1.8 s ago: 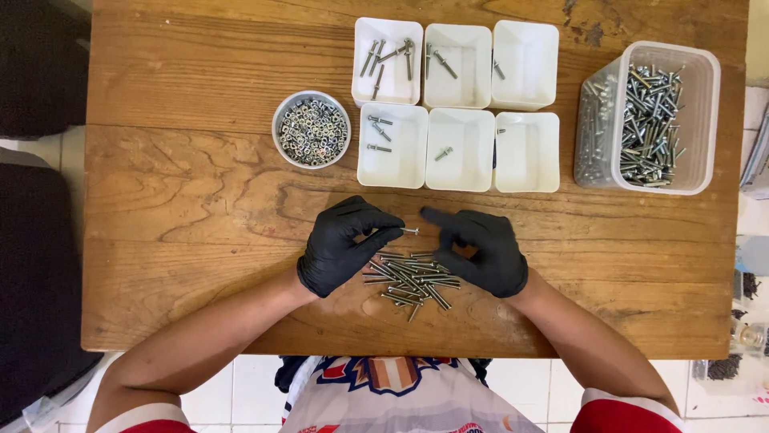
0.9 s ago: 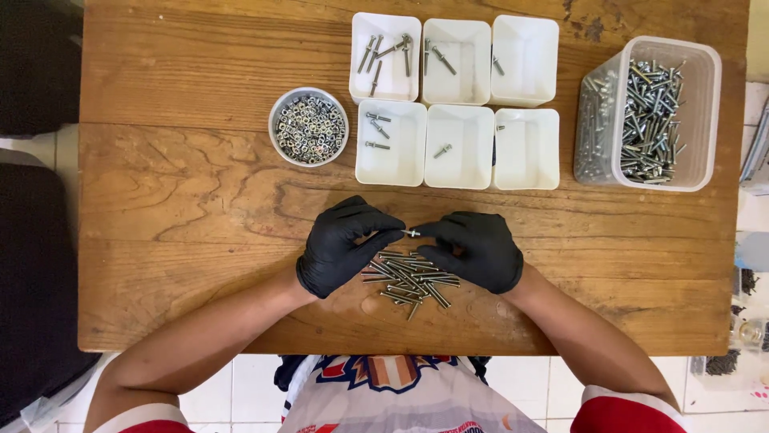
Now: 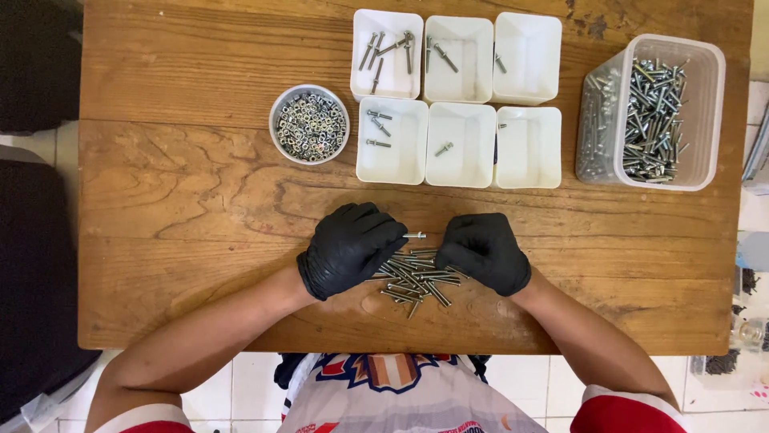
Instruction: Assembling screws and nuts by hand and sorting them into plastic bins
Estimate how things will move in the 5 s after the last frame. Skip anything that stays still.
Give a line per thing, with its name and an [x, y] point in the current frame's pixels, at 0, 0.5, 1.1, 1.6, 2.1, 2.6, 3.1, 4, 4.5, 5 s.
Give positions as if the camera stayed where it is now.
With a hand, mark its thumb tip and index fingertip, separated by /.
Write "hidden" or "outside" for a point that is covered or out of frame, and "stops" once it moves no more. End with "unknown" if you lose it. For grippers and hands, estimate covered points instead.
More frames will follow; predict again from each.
right hand: [430, 252]/[439, 263] [437, 238]/[439, 255] [444, 228]/[428, 236] [440, 235]/[432, 249] [442, 238]/[433, 255] [439, 235]/[428, 248] [441, 235]/[428, 248] [439, 242]/[436, 266] [435, 238]/[427, 249] [433, 240]/[426, 227]

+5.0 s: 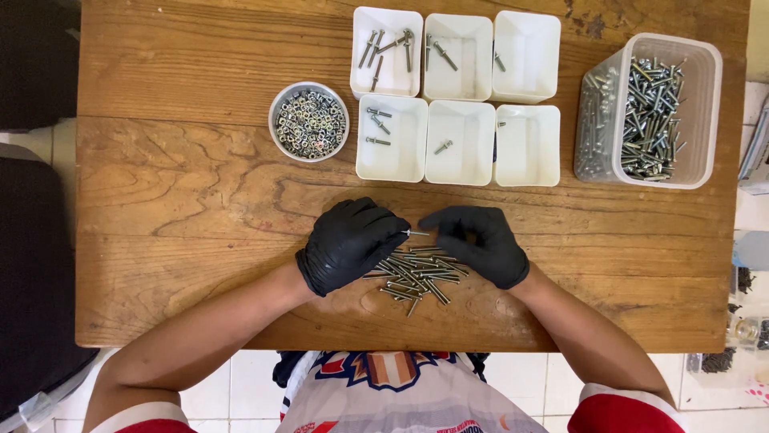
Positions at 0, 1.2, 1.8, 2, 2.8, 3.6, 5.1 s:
short screw with nut: [416, 233] [399, 223] [404, 225] [404, 226] [407, 231] [414, 229] [409, 222]
short screw with nut: [499, 61] [512, 51] [410, 224] [408, 225] [416, 229] [417, 222] [414, 218]
left hand: [401, 238]/[407, 221] [401, 224]/[395, 217] [401, 223]/[401, 219] [402, 225]/[399, 220] [403, 229]/[401, 221] [401, 218]/[402, 209] [404, 221]/[405, 212]
right hand: [432, 238]/[425, 225] [514, 60]/[510, 47] [417, 227]/[411, 212] [413, 227]/[412, 212] [407, 226]/[406, 214] [410, 223]/[415, 218] [409, 224]/[410, 208]

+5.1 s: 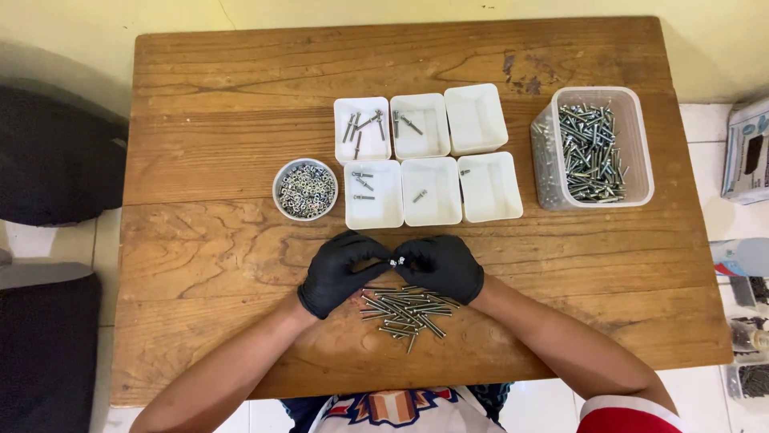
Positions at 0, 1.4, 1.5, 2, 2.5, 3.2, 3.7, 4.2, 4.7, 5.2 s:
short screw with nut: [393, 262] [466, 113] [461, 124] stops
short screw with nut: [401, 260] hidden hidden [459, 108] stops
long silver screw: hidden hidden hidden [418, 284] [414, 271] [414, 279] [416, 267] [414, 261] [413, 254] [413, 253]
left hand: [390, 262]/[389, 255] [384, 293]/[389, 260] [390, 289]/[388, 258] [395, 284]/[393, 260] [400, 275]/[402, 259] [403, 278]/[406, 263] [407, 278]/[408, 264] [410, 276]/[409, 264] [395, 190]/[392, 180] [446, 128]/[446, 121]
right hand: [398, 266]/[397, 251] [471, 114]/[480, 111] [471, 112]/[476, 104] [451, 253]/[443, 235] [426, 280]/[419, 259] [426, 286]/[418, 258] [423, 279]/[422, 246] [413, 275]/[413, 253] [415, 259]/[409, 252] [412, 256]/[409, 249]

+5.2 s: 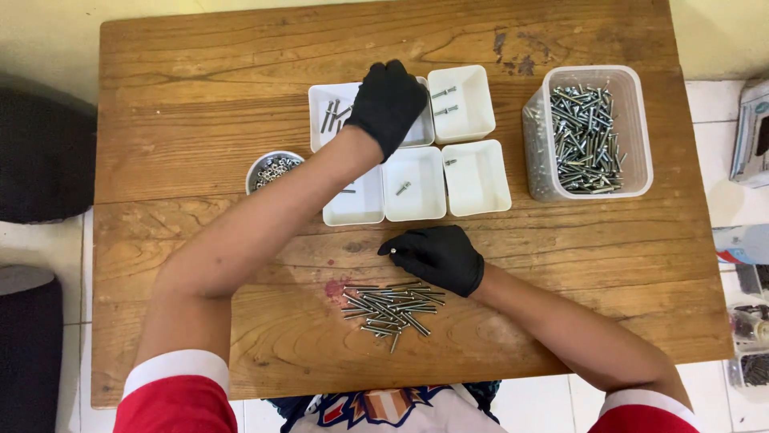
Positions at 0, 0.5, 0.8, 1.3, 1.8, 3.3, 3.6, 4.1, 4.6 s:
long screw with nut: [358, 114] [358, 114] [358, 114] [358, 114] [358, 114] hidden hidden hidden [367, 202]
left hand: [428, 114]/[427, 106] [426, 103]/[435, 89] [399, 111]/[416, 95] [381, 249]/[395, 233] [383, 258]/[391, 241] [360, 104]/[360, 109] [360, 109]/[359, 108] [360, 118]/[361, 109] [367, 214]/[364, 200]

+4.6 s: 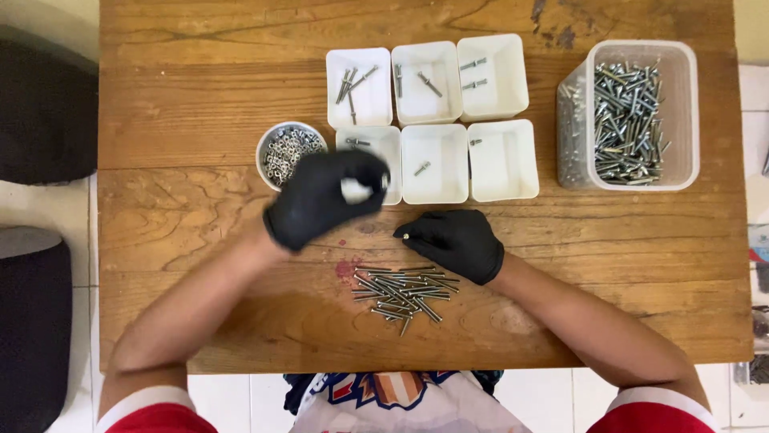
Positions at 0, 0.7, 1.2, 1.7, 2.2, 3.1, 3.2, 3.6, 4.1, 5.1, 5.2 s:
long silver screw: [406, 237] [403, 237] [408, 228] [404, 256] [384, 243] [390, 236] [391, 234] [389, 234] [389, 234] stops
long screw with nut: [384, 182] [397, 234] [371, 82] stops
left hand: [386, 195]/[383, 180] [391, 238]/[393, 228] [367, 104]/[366, 88] [392, 280]/[399, 255] [382, 260]/[381, 243] [382, 250]/[387, 225] [382, 250]/[387, 225] [378, 244]/[384, 225] stops
right hand: [407, 241]/[403, 232] [406, 239]/[407, 228] [409, 237]/[412, 225] [418, 262]/[408, 246] [377, 254]/[395, 240] [286, 157]/[288, 154] [281, 155]/[281, 150] [302, 161]/[307, 159] [286, 155]/[294, 147] [391, 235]/[385, 229] [391, 235]/[388, 226]

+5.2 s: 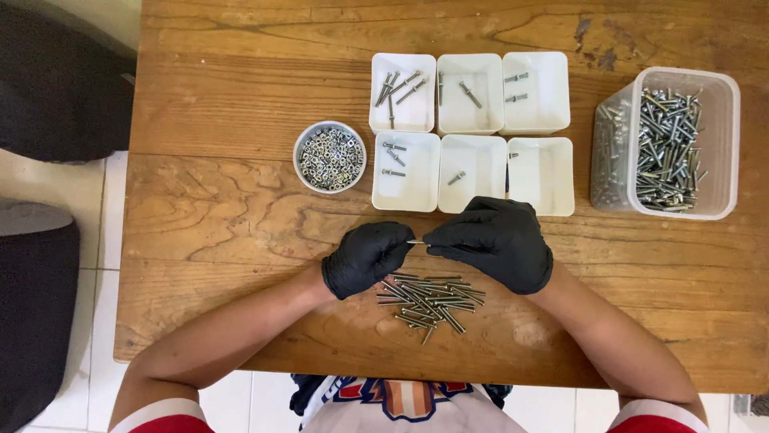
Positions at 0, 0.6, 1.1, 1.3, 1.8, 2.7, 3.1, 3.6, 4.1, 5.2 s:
long silver screw: [416, 242] [417, 236] [418, 234] [418, 234] [422, 233] [427, 232] [430, 241] [424, 239] hidden [388, 258]
small hex nut: hidden [430, 235] [432, 256] [432, 256] [436, 251] [443, 241] [440, 252] [441, 258] hidden hidden
left hand: [408, 246]/[413, 233] [404, 241]/[413, 230] [408, 239]/[412, 231] [405, 237]/[409, 232] [410, 247]/[415, 223] [412, 233]/[420, 222] [419, 237]/[424, 225] [411, 239]/[417, 231] [409, 296]/[418, 266] [304, 425]/[275, 405]
right hand: [437, 243]/[431, 233] [444, 272]/[445, 258] [441, 253]/[444, 261] [448, 243]/[446, 236] [436, 250]/[440, 242] [449, 241]/[449, 236] [442, 248]/[441, 241] [438, 265]/[435, 246] [440, 268]/[438, 256] [416, 262]/[411, 254]

